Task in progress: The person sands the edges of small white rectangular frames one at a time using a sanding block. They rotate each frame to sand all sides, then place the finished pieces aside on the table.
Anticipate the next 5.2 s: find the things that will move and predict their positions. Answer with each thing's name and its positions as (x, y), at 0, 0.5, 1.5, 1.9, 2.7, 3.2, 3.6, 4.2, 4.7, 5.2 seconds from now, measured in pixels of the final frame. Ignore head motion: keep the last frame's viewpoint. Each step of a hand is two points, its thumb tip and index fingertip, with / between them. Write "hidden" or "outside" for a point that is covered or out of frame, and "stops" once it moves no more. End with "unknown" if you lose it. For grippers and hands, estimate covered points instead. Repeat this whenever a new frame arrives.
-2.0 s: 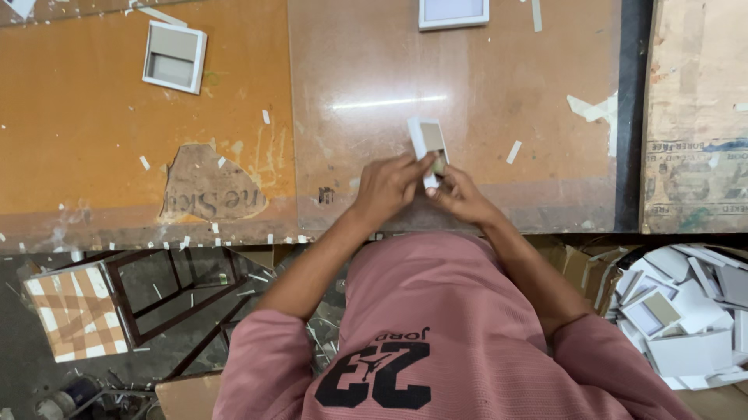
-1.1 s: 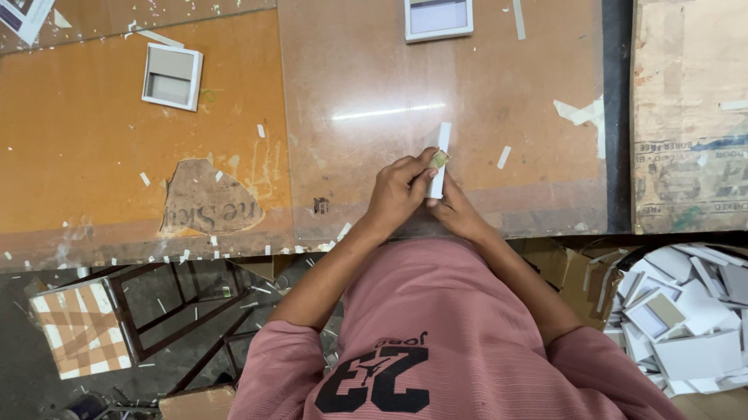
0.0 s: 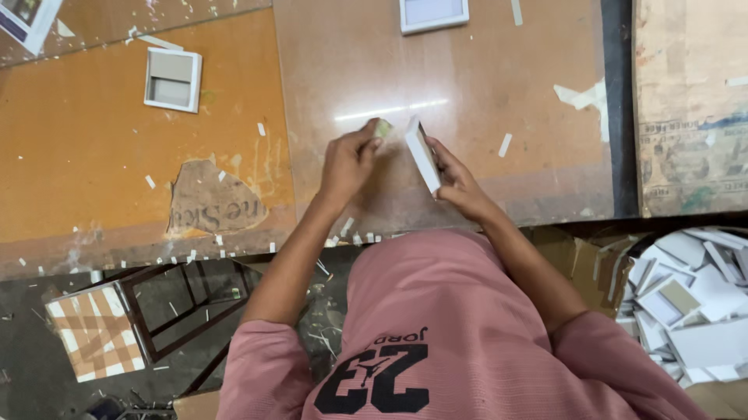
small sanding block: (382, 129) (438, 177) (374, 138) (405, 197) (393, 154) (411, 131) (368, 223) (371, 216) (334, 242) (373, 130)
small white rectangular frame: (423, 156) (414, 155) (422, 166) (410, 161) (407, 156) (423, 168) (452, 167) hidden hidden hidden
small white rectangular frame: (434, 13) (434, 13) (434, 13) (434, 13) (434, 13) (434, 13) (434, 13) (434, 13) (423, 26) (393, 176)
left hand: (372, 148)/(377, 126) (419, 189)/(432, 164) (403, 138)/(415, 126) (400, 194)/(407, 188) (428, 165)/(439, 156) (412, 135)/(419, 120) (368, 229)/(374, 218) (369, 226)/(370, 212) (371, 239)/(372, 223) (364, 145)/(368, 119)
right hand: (433, 194)/(431, 143) (440, 196)/(430, 130) (416, 202)/(453, 140) (418, 202)/(449, 139) (418, 202)/(457, 136) (419, 202)/(451, 140) (454, 207)/(494, 163) (650, 241)/outside (390, 81)/(409, 42) (429, 182)/(406, 166)

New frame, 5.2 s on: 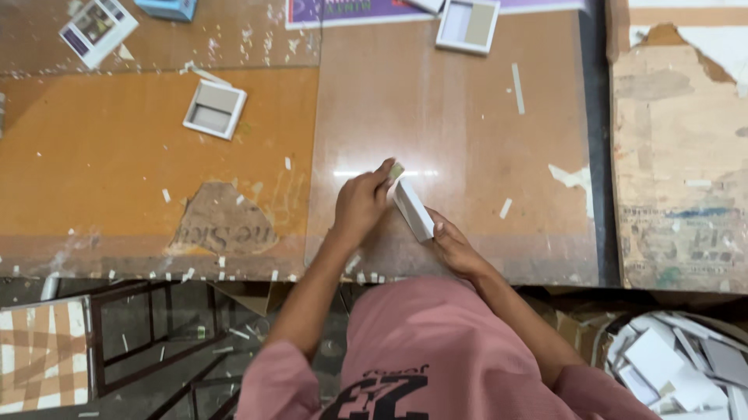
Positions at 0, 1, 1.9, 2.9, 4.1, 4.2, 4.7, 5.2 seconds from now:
small sanding block: (395, 171) (418, 211) (432, 219) (424, 211) (409, 184) (429, 219) (423, 245) (414, 219)
small white rectangular frame: (413, 210) (413, 209) (413, 221) (419, 217) (419, 224) (421, 218) (418, 215) (400, 203)
left hand: (386, 183)/(392, 161) (413, 220)/(414, 203) (420, 230)/(428, 212) (417, 221)/(417, 205) (400, 202)/(407, 180) (414, 232)/(429, 211) (417, 253)/(418, 231) (405, 228)/(410, 212)
right hand: (440, 223)/(417, 208) (422, 236)/(417, 235) (438, 216)/(419, 221) (414, 257)/(411, 218) (415, 257)/(412, 207) (414, 255)/(414, 202) (418, 233)/(411, 213) (404, 243)/(400, 228)

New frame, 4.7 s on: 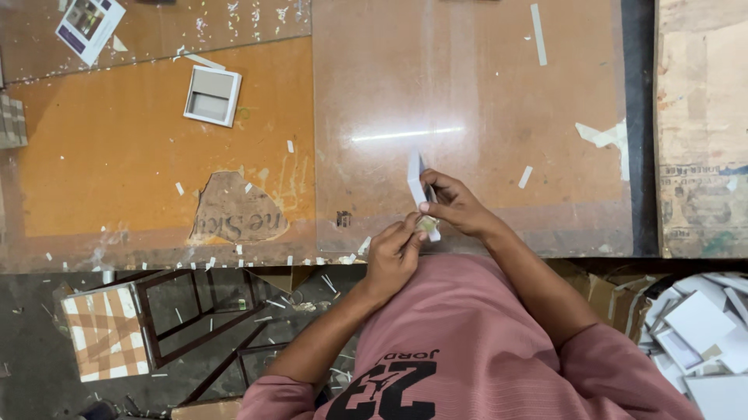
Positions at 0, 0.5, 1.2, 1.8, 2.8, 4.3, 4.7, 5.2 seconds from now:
small sanding block: (427, 223) (419, 194) (430, 199) (382, 153) (402, 163) (425, 188) (393, 144) (399, 233)
small white rectangular frame: (421, 190) (402, 179) (404, 178) (418, 186) (427, 176) (412, 178) (415, 182) (458, 181)
left hand: (421, 232)/(420, 208) (409, 204)/(414, 186) (422, 210)/(424, 203) (373, 165)/(377, 152) (399, 174)/(403, 170) (416, 197)/(421, 194) (391, 152)/(397, 144) (395, 237)/(402, 229)
right hand: (425, 207)/(417, 186) (411, 219)/(407, 203) (431, 206)/(419, 204) (452, 178)/(470, 156) (427, 216)/(455, 162) (426, 221)/(447, 161) (427, 222)/(451, 161) (464, 221)/(497, 169)

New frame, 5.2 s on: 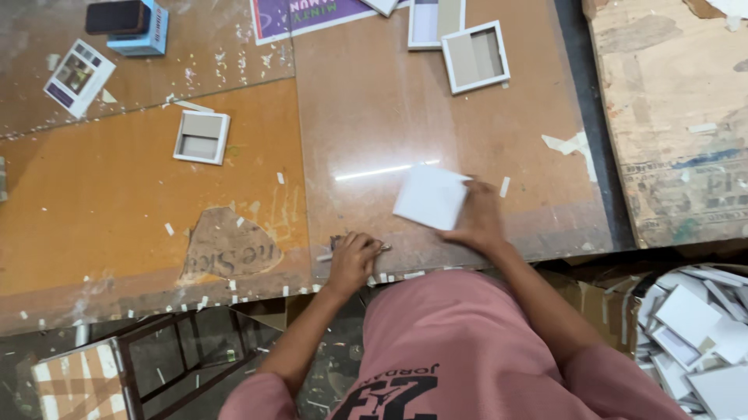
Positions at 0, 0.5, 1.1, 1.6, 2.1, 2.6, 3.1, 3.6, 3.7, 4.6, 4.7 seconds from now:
small sanding block: (380, 250) (367, 249) (361, 243) (424, 202) (395, 153) (423, 193) (425, 198) (403, 159) (386, 144) (410, 166) (425, 184)
small white rectangular frame: (476, 57) (476, 57) (442, 70) (433, 197) (433, 205) (433, 206) (422, 188) (426, 192) (422, 190) (425, 193) (429, 185)
left hand: (376, 254)/(382, 245) (366, 253)/(366, 242) (364, 251)/(362, 236) (403, 212)/(421, 191) (398, 168)/(396, 155) (422, 204)/(424, 186) (423, 206)/(427, 190) (389, 178)/(402, 156) (381, 156)/(383, 139) (396, 175)/(405, 162) (412, 195)/(420, 178)
right hand: (441, 233)/(465, 182) (621, 304)/(725, 321) (416, 96)/(443, 65) (431, 226)/(429, 203) (430, 241)/(428, 221) (433, 219)/(425, 202) (426, 231)/(426, 224) (436, 220)/(429, 213) (435, 223)/(428, 215) (433, 228)/(428, 208) (433, 230)/(433, 205)

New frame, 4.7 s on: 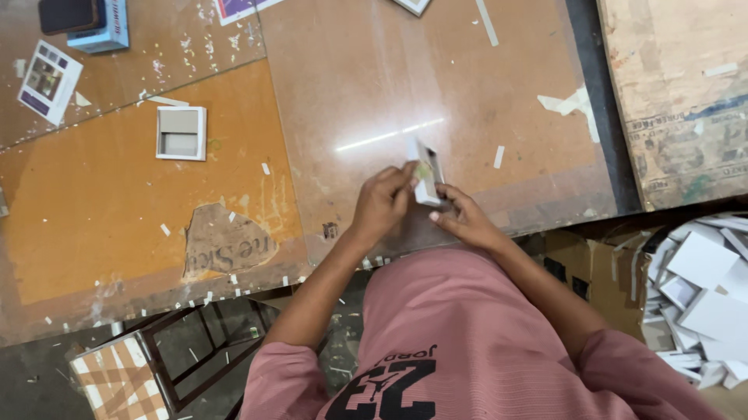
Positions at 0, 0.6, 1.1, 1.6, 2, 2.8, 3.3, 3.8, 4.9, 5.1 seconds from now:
small sanding block: (422, 171) (360, 133) (383, 171) (388, 196) (389, 195) (357, 217) (353, 217) (362, 226) (427, 239) (435, 226)
small white rectangular frame: (427, 171) (420, 194) (421, 188) (413, 186) (417, 181) (506, 187) (740, 331) stops
small white rectangular frame: (413, 5) (413, 5) (413, 5) (413, 5) (413, 5) (413, 5) (413, 5) outside (411, 208) (410, 213)
left hand: (409, 185)/(415, 166) (369, 146)/(359, 130) (410, 162)/(419, 148) (386, 211)/(390, 193) (425, 211)/(433, 203) (352, 221)/(352, 211) (353, 223)/(350, 213) (362, 238)/(356, 224) (414, 251)/(435, 228) (418, 250)/(436, 223)
right hand: (435, 217)/(434, 190) (461, 182)/(437, 191) (420, 226)/(450, 163) (421, 225)/(445, 167) (416, 221)/(449, 160) (565, 201)/(479, 181) (677, 278)/(638, 245) (380, 41)/outside (447, 175)/(404, 180) (442, 176)/(400, 182)

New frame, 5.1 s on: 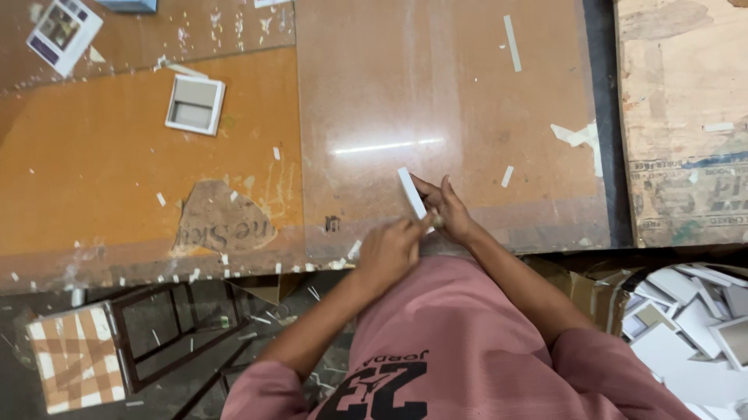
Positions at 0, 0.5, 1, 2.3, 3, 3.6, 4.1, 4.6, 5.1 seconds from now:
small sanding block: (434, 218) (406, 172) (373, 144) (405, 185) (364, 162) (400, 194) (331, 142) (373, 177) (410, 206)
small white rectangular frame: (415, 198) (400, 176) (397, 185) (392, 190) (382, 197) (372, 191) (377, 193) (371, 224) (377, 192)
left hand: (413, 239)/(435, 214) (387, 187)/(397, 161) (376, 167)/(376, 137) (399, 193)/(399, 176) (359, 170)/(359, 154) (397, 203)/(393, 185) (339, 161)/(333, 151) (374, 184)/(379, 179) (397, 215)/(403, 199)
right hand: (447, 171)/(403, 173) (412, 210)/(406, 199) (418, 209)/(406, 196) (424, 216)/(410, 207) (416, 226)/(406, 214) (410, 216)/(404, 206) (418, 215)/(402, 191) (434, 223)/(382, 213) (401, 231)/(392, 195)

